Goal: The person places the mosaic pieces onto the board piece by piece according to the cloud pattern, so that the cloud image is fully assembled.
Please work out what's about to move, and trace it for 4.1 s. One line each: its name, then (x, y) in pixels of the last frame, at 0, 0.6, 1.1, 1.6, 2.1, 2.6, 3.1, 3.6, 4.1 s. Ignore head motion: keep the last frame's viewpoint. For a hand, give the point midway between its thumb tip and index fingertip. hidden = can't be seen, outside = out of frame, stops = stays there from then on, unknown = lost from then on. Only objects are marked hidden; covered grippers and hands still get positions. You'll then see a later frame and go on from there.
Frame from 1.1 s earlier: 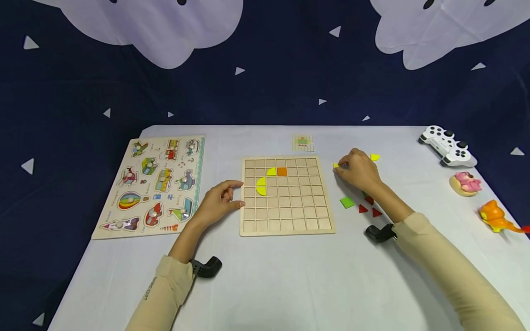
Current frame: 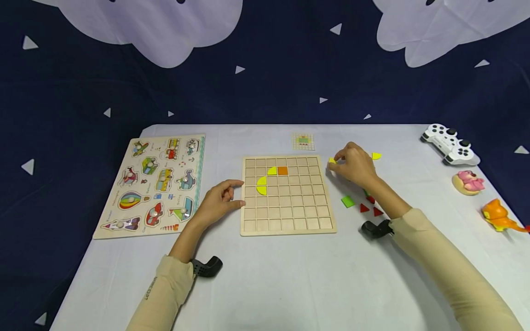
yellow mosaic piece: (332, 161) (309, 167) (296, 167) (293, 168) stops
right hand: (334, 163) (311, 170) (298, 173) (294, 172) (293, 173) (304, 171) (352, 177) (383, 187) (388, 192)

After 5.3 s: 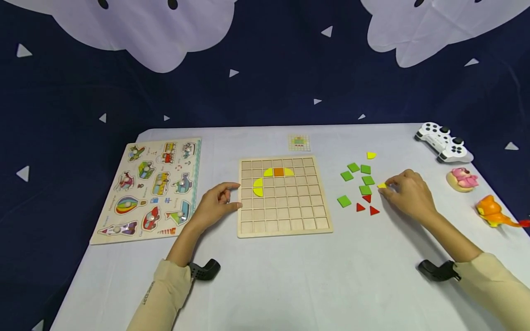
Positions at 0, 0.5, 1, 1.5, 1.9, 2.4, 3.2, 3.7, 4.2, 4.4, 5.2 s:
yellow mosaic piece: (382, 186) (380, 185) (380, 185) (360, 182) (335, 180) (310, 178) (299, 180) stops
right hand: (386, 188) (383, 187) (382, 187) (362, 185) (336, 183) (311, 180) (301, 181) (301, 181) (314, 171) (332, 163) (375, 155)

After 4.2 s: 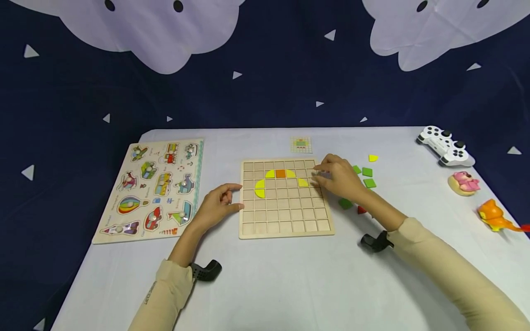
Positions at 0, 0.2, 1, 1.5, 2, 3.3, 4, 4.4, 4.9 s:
yellow mosaic piece: (373, 158) (373, 158) (373, 157) (371, 156) (373, 158) (313, 184) (304, 191) stops
right hand: (315, 173) (334, 165) (376, 158) (375, 159) (375, 161) (316, 185) (307, 194) stops

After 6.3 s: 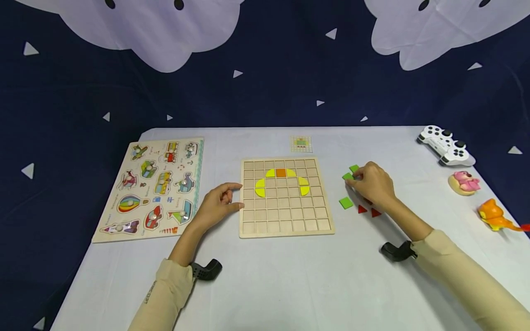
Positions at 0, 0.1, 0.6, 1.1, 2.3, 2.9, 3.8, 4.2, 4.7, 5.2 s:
green square tile: (348, 177) (346, 178) (336, 177) (307, 180) (272, 183) stops
green square tile: (354, 168) (354, 168) (354, 168) (354, 168) (354, 168) (354, 168) (354, 168) (355, 169) (354, 170) (332, 170)
right hand: (352, 180) (352, 180) (341, 179) (310, 183) (275, 185) (273, 184) (348, 167) (359, 168) (359, 173) (336, 173)

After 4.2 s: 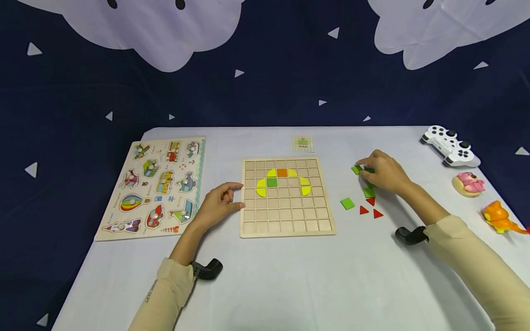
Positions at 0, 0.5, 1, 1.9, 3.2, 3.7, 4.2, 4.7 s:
green square tile: (357, 169) (356, 170) (333, 171) (286, 180) stops
right hand: (361, 168) (361, 173) (337, 173) (289, 182) (301, 173) (359, 169) (373, 173) (366, 173)

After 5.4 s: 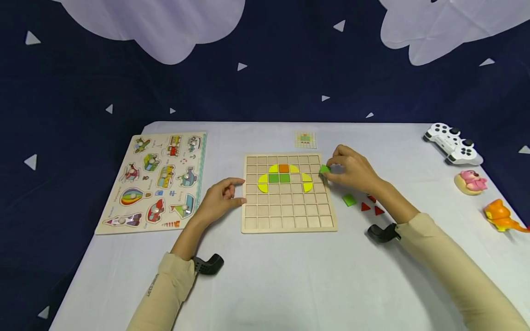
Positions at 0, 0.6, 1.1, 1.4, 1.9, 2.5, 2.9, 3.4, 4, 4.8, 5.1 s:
green square tile: (325, 170) (300, 176) (295, 177) stops
green square tile: (349, 200) (349, 200) (349, 200) (349, 200) (349, 200) (349, 200) (349, 200) (345, 198) (329, 191) (298, 192) (293, 192)
right hand: (327, 172) (302, 178) (297, 178) (296, 178) (309, 178) (344, 197) (353, 202) (349, 201) (333, 194) (302, 194) (296, 195)

